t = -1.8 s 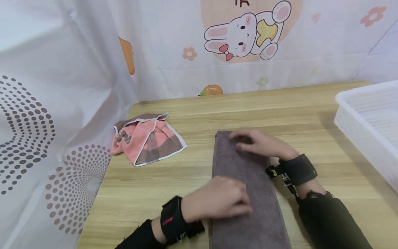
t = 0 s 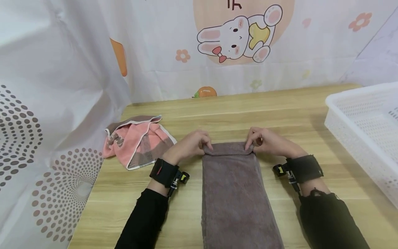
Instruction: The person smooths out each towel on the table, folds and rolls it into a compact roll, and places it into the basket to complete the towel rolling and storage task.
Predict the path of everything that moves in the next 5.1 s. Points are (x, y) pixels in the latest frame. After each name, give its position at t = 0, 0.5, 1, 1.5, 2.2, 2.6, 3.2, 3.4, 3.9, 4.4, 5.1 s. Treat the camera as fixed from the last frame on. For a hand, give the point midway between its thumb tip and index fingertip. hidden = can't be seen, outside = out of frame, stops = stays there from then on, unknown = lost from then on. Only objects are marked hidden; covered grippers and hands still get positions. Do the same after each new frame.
gray-purple towel: (236, 194) (236, 195) (236, 195) (236, 183) (236, 185) (236, 185) (237, 186) (236, 186) (236, 186) (233, 175) (232, 167)
right hand: (254, 151) (250, 152) (249, 153) (255, 145) (257, 151) (255, 153) (253, 149) (253, 150) (254, 153) (256, 150) (261, 147)

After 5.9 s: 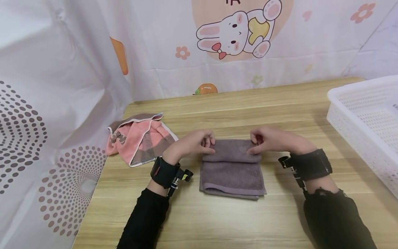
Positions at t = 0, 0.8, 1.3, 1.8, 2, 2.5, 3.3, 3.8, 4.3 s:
gray-purple towel: (232, 167) (231, 166) (230, 150) (230, 144) (230, 144) (227, 153) (228, 156) (230, 157) (234, 159)
left hand: (218, 149) (218, 148) (216, 141) (212, 141) (211, 142) (215, 150) (223, 159) (227, 162) (229, 162)
right hand: (257, 151) (253, 154) (252, 145) (250, 143) (250, 144) (248, 150) (236, 158) (237, 163) (247, 164)

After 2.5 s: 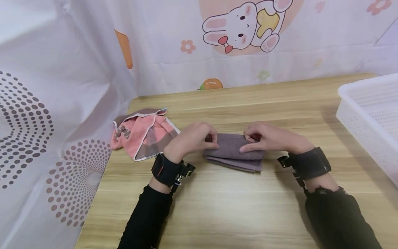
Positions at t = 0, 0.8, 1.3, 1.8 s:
gray-purple towel: (233, 150) (233, 153) (235, 154) (239, 156)
left hand: (220, 147) (228, 156) (232, 159) (234, 159)
right hand: (254, 147) (241, 155) (242, 161) (253, 161)

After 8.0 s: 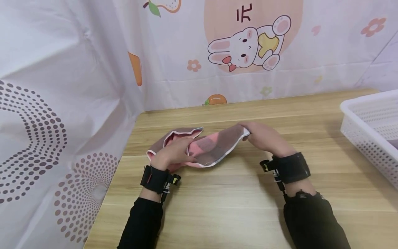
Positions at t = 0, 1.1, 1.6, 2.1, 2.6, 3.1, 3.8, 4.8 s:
pink and brown bear towel: (200, 147) (216, 149) (212, 147) (209, 143) (207, 142) (206, 141) (224, 143) (254, 148)
left hand: (200, 155) (198, 153) (192, 139) (190, 132) (187, 130) (186, 131) (185, 138) (149, 127)
right hand: (244, 134) (271, 152) (258, 154) (250, 151) (244, 162) (252, 159) (293, 132) (363, 114)

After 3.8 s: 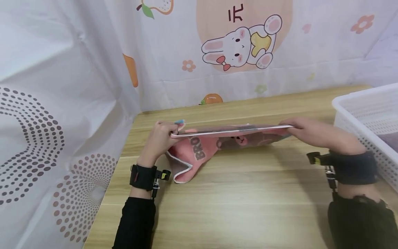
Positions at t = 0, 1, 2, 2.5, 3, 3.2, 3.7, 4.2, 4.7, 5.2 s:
pink and brown bear towel: (218, 142) (245, 146) (233, 158) (233, 165) (233, 171) (234, 170) (234, 170) (234, 170) (234, 161) (234, 160)
left hand: (180, 137) (143, 127) (164, 131) (154, 156) (156, 161) (160, 159) (182, 165) (190, 168) (198, 166) (171, 164)
right hand: (285, 130) (351, 110) (300, 123) (321, 145) (319, 155) (314, 153) (291, 156) (287, 156) (286, 141) (301, 149)

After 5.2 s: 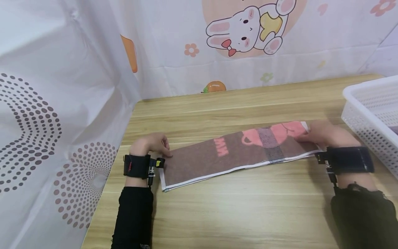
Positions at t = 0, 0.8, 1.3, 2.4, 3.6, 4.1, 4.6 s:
pink and brown bear towel: (238, 152) (249, 140) (265, 133) (237, 146) (236, 149) (237, 150) (240, 148)
left hand: (173, 154) (184, 145) (194, 144) (211, 141) (211, 143) (212, 141) (212, 139)
right hand: (308, 141) (317, 102) (338, 85) (230, 135) (232, 152) (258, 139) (265, 134)

